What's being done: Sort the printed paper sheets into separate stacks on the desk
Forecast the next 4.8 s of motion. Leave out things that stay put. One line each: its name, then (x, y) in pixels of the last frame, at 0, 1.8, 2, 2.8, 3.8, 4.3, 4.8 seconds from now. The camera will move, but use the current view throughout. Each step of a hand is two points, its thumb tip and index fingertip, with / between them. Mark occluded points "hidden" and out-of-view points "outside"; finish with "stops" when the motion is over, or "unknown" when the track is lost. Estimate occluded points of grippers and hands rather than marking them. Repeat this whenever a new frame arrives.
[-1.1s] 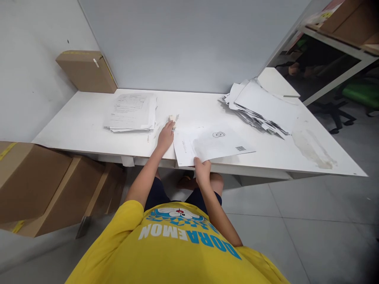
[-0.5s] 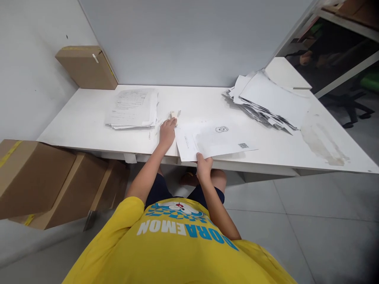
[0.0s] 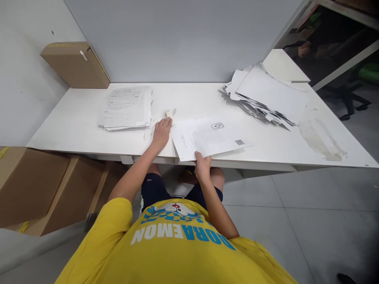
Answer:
white paper with round logo and QR code: (210, 138) (262, 94) (261, 95) (265, 93) stops
left hand: (164, 129)/(172, 121) (165, 130)/(172, 117) (165, 130)/(172, 117) (130, 131)/(133, 119) (147, 126)/(142, 110) (134, 127)/(139, 114) (128, 113)/(126, 115)
right hand: (196, 152)/(196, 147) (251, 90)/(245, 95) (250, 92)/(240, 97) (224, 125)/(225, 124) stops

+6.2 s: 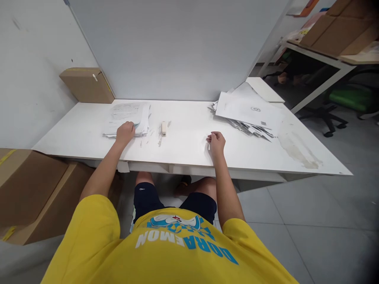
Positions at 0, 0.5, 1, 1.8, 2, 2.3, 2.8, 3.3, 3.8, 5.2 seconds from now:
printed form with dense text: (127, 118) (136, 159) (149, 174) (189, 163) (193, 158) (191, 158) (191, 152) (188, 147) (191, 150) (193, 148)
left hand: (132, 127)/(134, 126) (147, 184)/(152, 176) (128, 178)/(125, 168) (177, 143)/(177, 139) (184, 138)/(190, 133) (159, 129)/(166, 125) (152, 132)/(159, 130) (161, 135)/(163, 126) (165, 143)/(162, 133) (162, 138)/(163, 128)
right hand: (213, 133)/(212, 133) (156, 164)/(152, 166) (165, 179)/(163, 176) (197, 186)/(199, 174) (192, 182)/(193, 170) (186, 172)/(189, 163) (184, 165)/(190, 155) (184, 157)/(189, 149) (184, 160)/(191, 151) (185, 159)/(187, 153)

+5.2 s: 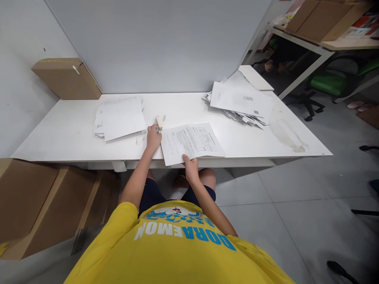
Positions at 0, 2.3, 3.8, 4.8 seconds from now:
printed form with dense text: (191, 143) hidden (237, 104) (237, 104)
mostly blank sheet with narrow table: (123, 118) (123, 118) (138, 124) (179, 148)
left hand: (158, 134)/(158, 124) (162, 134)/(164, 126) (139, 134)/(139, 129) (159, 168)/(162, 158)

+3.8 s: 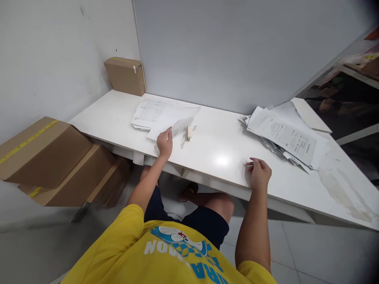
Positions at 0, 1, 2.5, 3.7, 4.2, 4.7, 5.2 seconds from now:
mostly blank sheet with narrow table: (173, 122) (205, 157) (208, 158) hidden hidden hidden hidden
sheets printed with large table: (149, 111) (149, 111) (157, 111) (215, 152) (225, 152) (249, 121) (216, 123)
left hand: (171, 131)/(171, 127) (179, 169)/(185, 161) (155, 130)/(158, 129) (197, 189)/(206, 191) (185, 158)/(184, 150) (192, 137)/(190, 139) (179, 134)/(176, 131)
right hand: (254, 160)/(249, 159) (219, 174)/(220, 167) (220, 177)/(221, 170) unknown

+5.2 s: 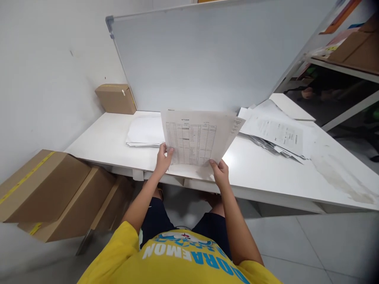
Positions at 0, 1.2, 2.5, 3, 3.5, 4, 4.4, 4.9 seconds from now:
sheets printed with large table: (197, 140) (211, 147) (221, 157) (223, 157) (228, 156) (230, 156) (231, 153) (312, 113)
left hand: (172, 148)/(170, 145) (185, 147)/(183, 153) (193, 147)/(193, 142) (195, 153)/(195, 146) stops
right hand: (210, 160)/(208, 158) (220, 171)/(218, 171) (225, 171)/(226, 169) (226, 171)/(227, 169) (227, 171)/(228, 169) (226, 171)/(227, 169) (228, 170)/(228, 168) (279, 139)/(280, 137)

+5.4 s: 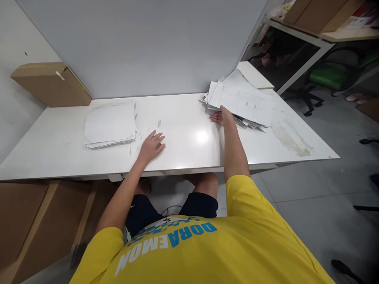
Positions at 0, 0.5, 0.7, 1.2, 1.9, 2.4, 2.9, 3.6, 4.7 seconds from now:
sheets printed with large table: (240, 101) (235, 97) (235, 97) (233, 98) (221, 114) (220, 111) (221, 109) (222, 109) (224, 115)
messy stack of printed papers: (238, 113) (238, 113) (238, 113) (232, 105) (221, 122) (219, 117) (219, 117) (220, 115) (224, 121)
left hand: (163, 144)/(166, 138) (163, 146)/(166, 138) (191, 147)/(197, 142) (222, 116)/(212, 108) unknown
right hand: (221, 105)/(214, 111) (222, 107)/(218, 115) (255, 101)/(253, 104) (252, 87)/(253, 91) (240, 108)/(243, 113) (239, 102)/(237, 101) (244, 107)/(248, 101) (227, 134)/(233, 116) (235, 145)/(241, 131)

